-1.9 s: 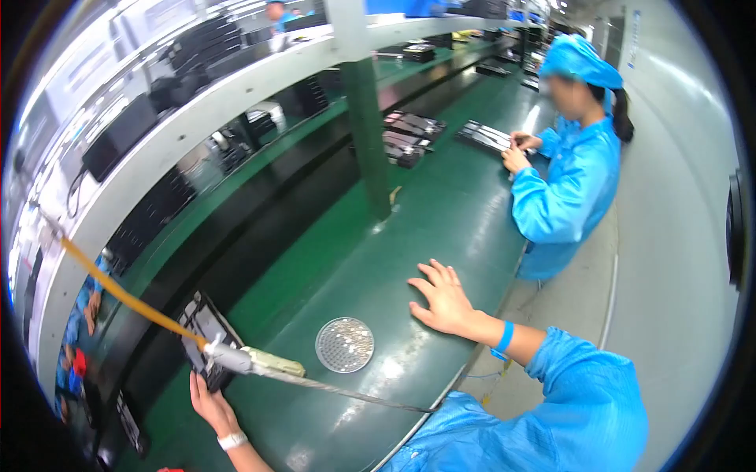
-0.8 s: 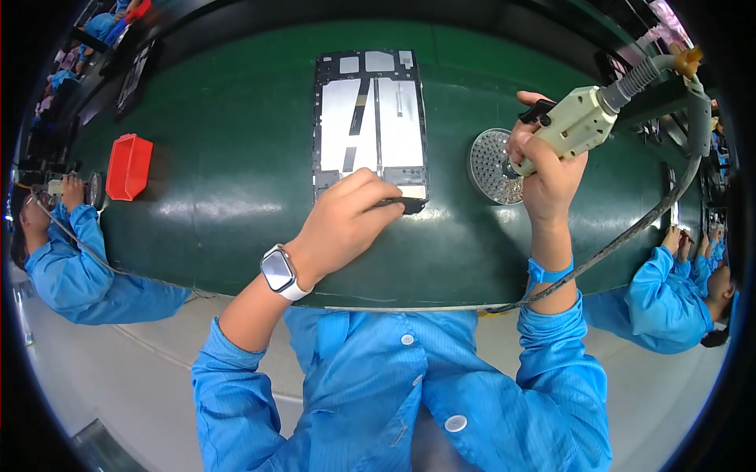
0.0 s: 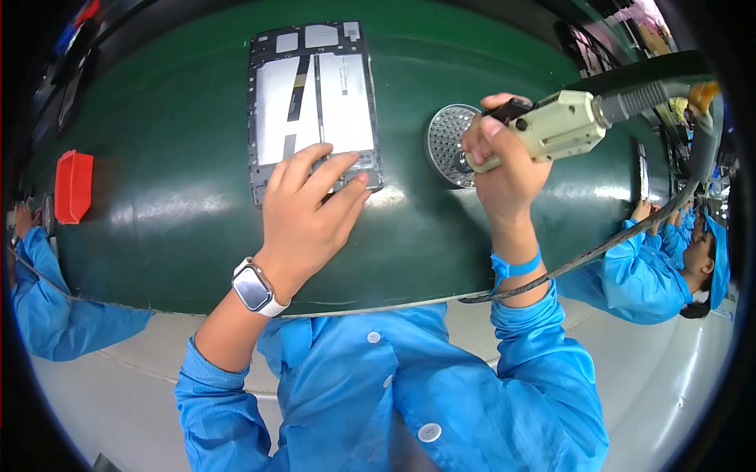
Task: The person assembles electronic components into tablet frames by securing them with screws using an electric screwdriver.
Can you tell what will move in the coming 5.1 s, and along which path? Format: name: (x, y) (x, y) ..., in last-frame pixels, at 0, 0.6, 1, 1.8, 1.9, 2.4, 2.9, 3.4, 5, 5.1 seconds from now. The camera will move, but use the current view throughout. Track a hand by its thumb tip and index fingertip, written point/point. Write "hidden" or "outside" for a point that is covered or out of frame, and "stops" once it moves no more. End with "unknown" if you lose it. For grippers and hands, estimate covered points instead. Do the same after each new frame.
pale green electric screwdriver: (550, 130) (550, 133) (559, 132) (540, 121) (540, 121) (534, 129) (576, 146) (567, 142) (576, 126) (573, 129)
left hand: (355, 196)/(361, 180) (358, 197)/(364, 179) (362, 195)/(365, 177) (367, 197)/(371, 178) (367, 199)/(370, 179) (366, 200)/(371, 181) (361, 199)/(368, 181) (356, 202)/(366, 181) (350, 200)/(348, 174) (348, 200)/(346, 175)
right hand: (490, 122)/(486, 101) (485, 128)/(486, 105) (490, 127)/(490, 103) (427, 130)/(417, 95) (427, 132)/(415, 96) (432, 140)/(418, 98) (509, 139)/(508, 112) (495, 139)/(496, 113) (489, 123)/(480, 78) (492, 129)/(485, 86)

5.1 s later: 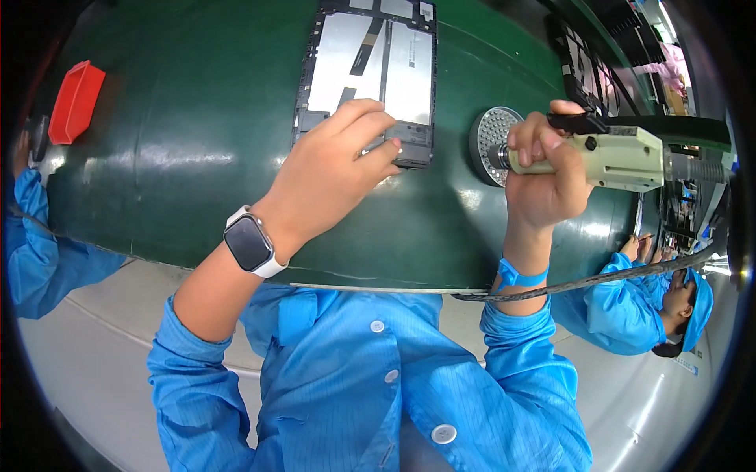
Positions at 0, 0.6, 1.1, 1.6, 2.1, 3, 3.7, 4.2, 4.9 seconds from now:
pale green electric screwdriver: (598, 158) (601, 182) (591, 174) (584, 172) (598, 120) (585, 121) (575, 154) (575, 159) (551, 107)
black tablet frame with silver panel: (369, 76) (369, 76) (369, 76) (369, 76) (369, 76) (356, 76) outside outside outside
black tablet frame with silver panel: hidden (543, 29) (543, 29) (543, 29) (543, 29) (543, 29) (543, 29) (543, 29) (519, 3)
left hand: (386, 173)/(393, 147) (379, 171)/(382, 150) (374, 170)/(378, 149) (373, 171)/(375, 152) (378, 167)/(372, 138) (376, 170)/(383, 146) outside (492, 60)/(493, 19) outside
right hand: (555, 138)/(556, 100) (555, 161)/(560, 132) (544, 158)/(550, 133) (537, 153)/(544, 131) (537, 100)/(513, 40) (532, 112)/(529, 70) (538, 140)/(556, 117) (545, 144)/(562, 126) (544, 113)/(563, 100)

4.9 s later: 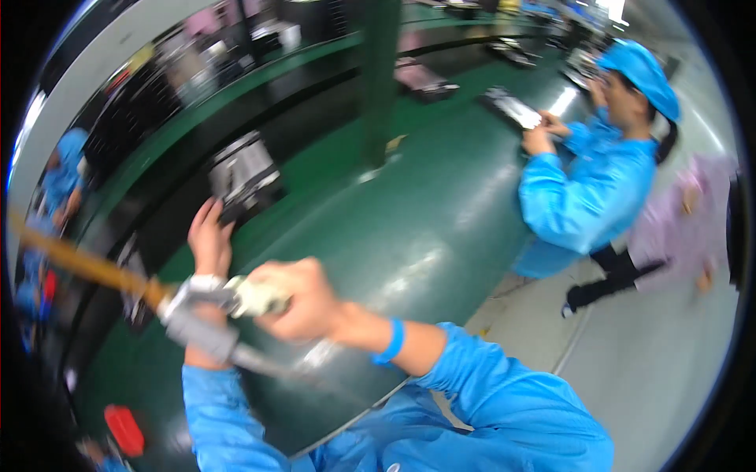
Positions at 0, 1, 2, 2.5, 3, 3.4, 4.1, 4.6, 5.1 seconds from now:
pale green electric screwdriver: (254, 297) (296, 246) (301, 250) (285, 259) (300, 251) (305, 254) (293, 261) (281, 271) (275, 278)
black tablet frame with silver panel: (246, 177) (221, 357) (216, 352) stops
left hand: (217, 202)/(215, 195) (270, 413)/(269, 399) (165, 290)/(164, 287) (157, 292)/(156, 289) (137, 329)/(136, 325) (119, 382)/(120, 380) (157, 293)/(159, 290) (166, 323)/(165, 323) (269, 397)/(253, 382)
right hand: (258, 303)/(253, 284) (275, 276)/(268, 252) (276, 279)/(272, 248) (265, 285)/(257, 256) (283, 271)/(270, 249) (284, 279)/(277, 253) (273, 289)/(267, 259) (264, 299)/(255, 273) (261, 307)/(246, 283)

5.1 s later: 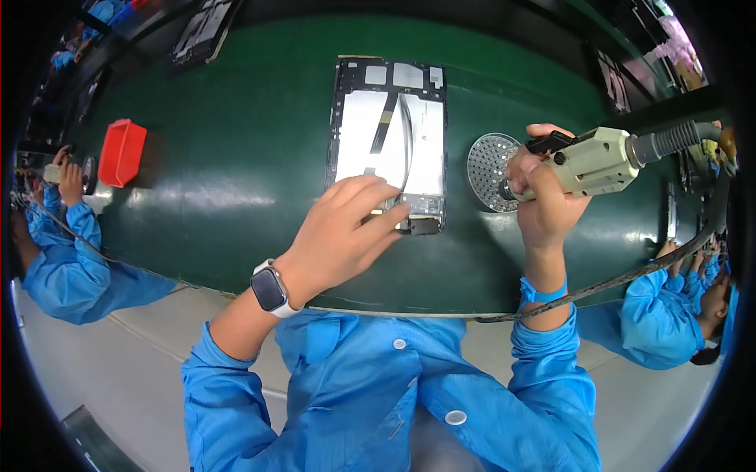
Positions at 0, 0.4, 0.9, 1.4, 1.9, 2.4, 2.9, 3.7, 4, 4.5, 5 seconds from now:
pale green electric screwdriver: (584, 165) (578, 170) (539, 204) (538, 210) (586, 148) (583, 144) (586, 183) (509, 193) (545, 186) (573, 193) (581, 202)
left hand: (395, 243)/(402, 216) (424, 236)/(429, 222) (423, 236)/(426, 223) (425, 232)/(428, 218) (409, 238)/(412, 218) (409, 236)/(412, 216) (408, 236)/(406, 215) (409, 235)/(409, 211) (403, 235)/(407, 216) (395, 237)/(399, 222) (391, 236)/(397, 222)
right hand: (526, 164)/(533, 130) (519, 169)/(520, 130) (484, 211)/(488, 171) (469, 212)/(480, 179) (546, 140)/(544, 118) (538, 136)/(538, 121) (536, 175)/(531, 132) (435, 205)/(432, 162) (496, 189)/(491, 142) (510, 188)/(504, 139) (509, 194)/(507, 143)

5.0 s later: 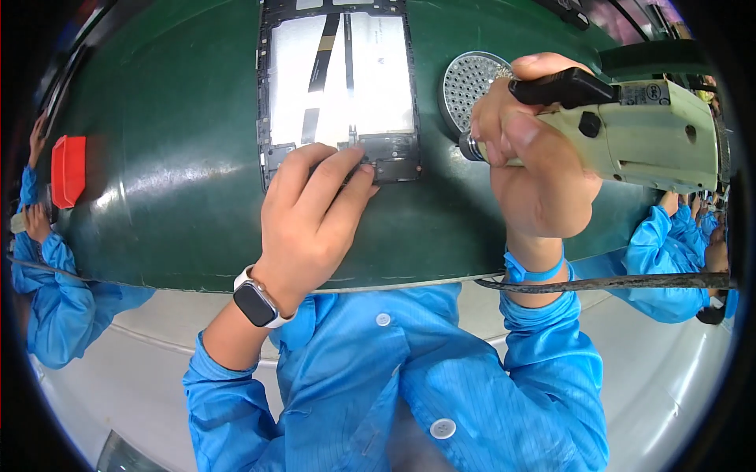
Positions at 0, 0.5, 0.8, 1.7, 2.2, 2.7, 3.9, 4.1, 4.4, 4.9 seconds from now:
pale green electric screwdriver: (624, 135) (613, 125) (616, 135) (615, 134) (615, 136) (609, 130) (591, 68) (594, 72) (583, 68) (604, 99)
black tablet frame with silver panel: (339, 83) (339, 83) (339, 83) (339, 83) (339, 83) (339, 83) outside outside outside outside
left hand: (358, 189)/(362, 170) (354, 191)/(360, 172) (359, 194)/(364, 175) (352, 164)/(354, 152) (357, 156)/(358, 150) (362, 144)/(362, 142) outside outside outside (331, 7)/outside
right hand: (520, 118)/(508, 47) (519, 114)/(504, 45) (527, 119)/(512, 50) (528, 116)/(514, 49) (538, 128)/(525, 55) (535, 108)/(517, 42) (530, 59)/(526, 31) (533, 57)/(531, 33) (524, 59)/(521, 34) (528, 85)/(541, 57)

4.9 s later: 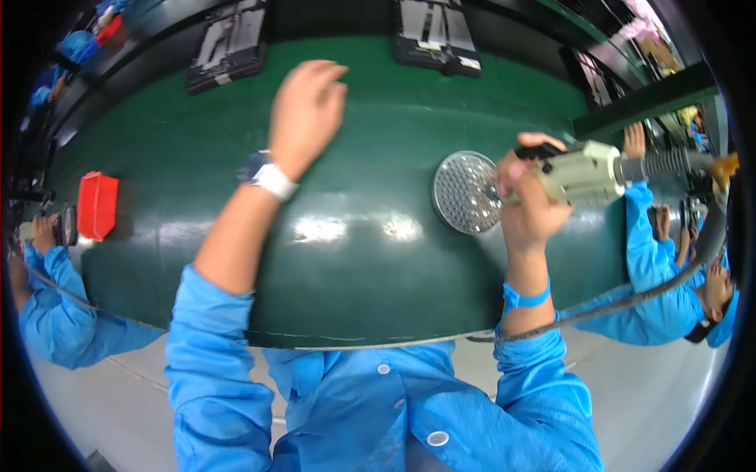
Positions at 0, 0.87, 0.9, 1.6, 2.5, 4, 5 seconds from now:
pale green electric screwdriver: (574, 175) (552, 176) (551, 175) (547, 169) (536, 163) (557, 171) (494, 158)
black tablet frame with silver panel: (437, 35) (367, 83) (361, 93) (357, 146) (347, 153) stops
left hand: (342, 89)/(341, 71) (328, 100)/(327, 90) (315, 122)/(315, 110) (378, 235)/(392, 221) (397, 223)/(394, 213) (395, 225)/(393, 214) (371, 238)/(397, 220)
right hand: (509, 171)/(521, 143) (495, 169)/(523, 142) (494, 168)/(523, 141) (490, 170)/(513, 140) (468, 170)/(467, 136) (506, 169)/(507, 145) (431, 171)/(417, 133)

